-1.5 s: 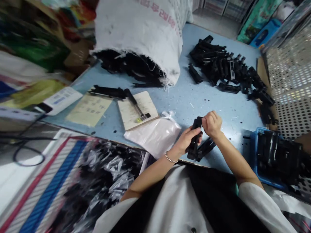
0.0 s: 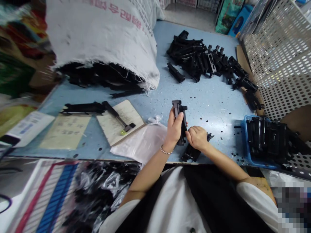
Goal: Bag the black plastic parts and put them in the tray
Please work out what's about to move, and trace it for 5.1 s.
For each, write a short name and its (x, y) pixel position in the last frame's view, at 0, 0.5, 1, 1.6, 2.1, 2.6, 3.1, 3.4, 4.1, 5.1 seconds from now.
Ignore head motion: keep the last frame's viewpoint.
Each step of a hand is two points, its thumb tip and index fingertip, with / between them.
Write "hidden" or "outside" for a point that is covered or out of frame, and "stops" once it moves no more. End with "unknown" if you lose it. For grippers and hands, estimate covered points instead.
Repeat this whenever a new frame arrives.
black plastic part: (180, 121) (186, 140) hidden hidden hidden hidden hidden hidden hidden hidden
black plastic part: hidden (210, 62) (186, 114) (180, 124) (183, 143) hidden hidden hidden (186, 144) (186, 144)
black plastic part: hidden hidden hidden hidden (220, 73) (193, 118) (189, 126) (179, 127) (176, 138) (174, 139)
left hand: (179, 111)/(178, 106) (187, 132)/(188, 127) (184, 109)/(188, 106) (178, 114)/(184, 116) (181, 133)/(180, 128) (193, 118)/(196, 108) (193, 128)/(189, 120) (179, 121)/(180, 121) (174, 130)/(181, 136) (165, 146)/(163, 136)
right hand: (184, 134)/(188, 137) (200, 70)/(203, 62) (202, 116)/(197, 121) (183, 142)/(185, 139) (216, 75)/(214, 76) (199, 123)/(193, 129) (191, 107)/(192, 112) (181, 145)/(186, 139) (183, 131)/(175, 119) (174, 158)/(176, 144)

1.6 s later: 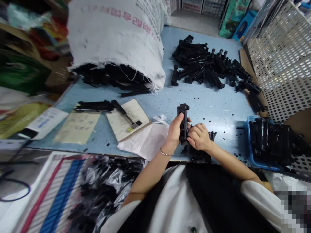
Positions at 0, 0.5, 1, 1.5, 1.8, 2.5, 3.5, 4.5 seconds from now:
black plastic part: (183, 123) (186, 142) hidden hidden hidden (189, 142) stops
black plastic part: hidden (222, 75) (196, 117) (193, 124) (182, 125) (179, 137) (178, 137) (170, 132)
left hand: (182, 113)/(187, 115) (184, 132)/(183, 127) (197, 116)/(199, 107) (196, 127)/(192, 119) (182, 120)/(183, 120) (178, 129)/(184, 135) (169, 143)/(167, 134) (162, 143)/(162, 144)
right hand: (186, 139)/(187, 137) (219, 77)/(217, 78) (202, 122)/(196, 129) (194, 106)/(196, 112) (184, 142)/(188, 138) (186, 129)/(179, 118) (177, 155)/(179, 143) (172, 145)/(170, 144)

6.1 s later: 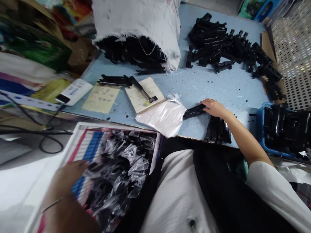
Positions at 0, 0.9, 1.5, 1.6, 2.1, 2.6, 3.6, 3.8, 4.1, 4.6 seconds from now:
black plastic part: hidden hidden hidden hidden (211, 130) (209, 126) (201, 107) (183, 123) (180, 129) (176, 120)
black plastic part: (195, 111) (180, 104) (179, 123) (175, 119) (98, 159) hidden hidden hidden hidden hidden
clear plastic bag: (166, 117) (168, 118) (171, 115) (173, 116) (92, 159) hidden hidden hidden hidden hidden
clear plastic bag: hidden hidden hidden hidden (168, 117) (168, 116) (169, 116) (169, 116) (169, 116) (175, 117)
left hand: (89, 159)/(87, 163) (170, 118)/(171, 120) (165, 125)/(170, 108) (171, 133)/(180, 117) (118, 151)/(117, 154) (180, 123)/(180, 125) (175, 122)/(179, 118) unknown
right hand: (205, 110)/(199, 104) (184, 112)/(179, 116) (184, 123)/(178, 133) (180, 123)/(176, 129) (214, 127)/(210, 124) (203, 134)/(203, 130) (202, 119)/(204, 108) (196, 130)/(190, 127) (189, 137)/(185, 136) (184, 143)/(181, 132)

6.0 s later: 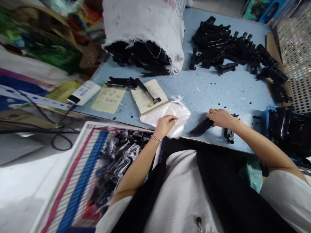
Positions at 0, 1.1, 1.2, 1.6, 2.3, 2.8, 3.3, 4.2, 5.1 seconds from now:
black plastic part: (230, 131) (230, 131) (230, 131) (230, 131) (230, 131) (230, 131) (230, 131) (199, 146) (188, 122)
black plastic part: (203, 126) (185, 122) (186, 120) (173, 125) hidden hidden hidden hidden hidden
clear plastic bag: (172, 117) (181, 119) (184, 118) (171, 122) hidden hidden hidden hidden hidden
clear plastic bag: hidden hidden hidden hidden (174, 135) (184, 126) (189, 124) (181, 126) (189, 118)
left hand: (177, 121)/(177, 121) (181, 135)/(191, 124) (183, 137)/(194, 127) (173, 135)/(179, 129) unknown
right hand: (213, 121)/(207, 117) (196, 133)/(195, 136) (195, 133)/(195, 136) (186, 136)/(182, 133) (190, 129)/(191, 120) (184, 120)/(188, 116) (189, 115)/(192, 114) (209, 144)/(199, 154) (189, 132)/(190, 135)

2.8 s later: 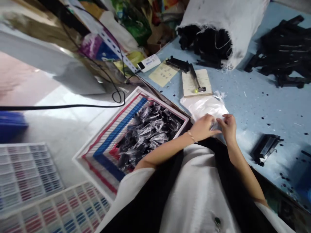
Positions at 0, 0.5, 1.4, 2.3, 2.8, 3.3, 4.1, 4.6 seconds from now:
black plastic part: (266, 148) (266, 148) (227, 149) (229, 122) (172, 116) (159, 105) hidden hidden
pile of black plastic parts: (287, 52) (287, 52) (287, 52) (287, 52) (287, 52) (287, 52) (277, 60) hidden
clear plastic bag: (215, 124) (221, 125) (213, 123) (228, 119) (172, 115) (158, 104) hidden hidden
left hand: (211, 122)/(209, 119) (222, 119)/(221, 121) (209, 126)/(219, 125) (215, 145)/(233, 134) (167, 117)/(166, 117) (185, 116)/(191, 105) (296, 28)/(284, 21) unknown
right hand: (219, 118)/(224, 117) (226, 116)/(228, 117) (240, 153)/(223, 158) (224, 132)/(221, 135) (217, 139)/(211, 135) (237, 128)/(233, 127) (277, 108)/(283, 104) (276, 108)/(285, 102)

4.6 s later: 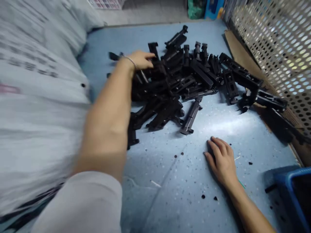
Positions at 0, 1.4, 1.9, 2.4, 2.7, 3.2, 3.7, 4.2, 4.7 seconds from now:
black plastic part: hidden hidden (233, 228) (233, 228) (233, 228) outside outside outside outside
right hand: (207, 153)/(207, 140) outside outside outside outside outside/(230, 218) outside outside outside

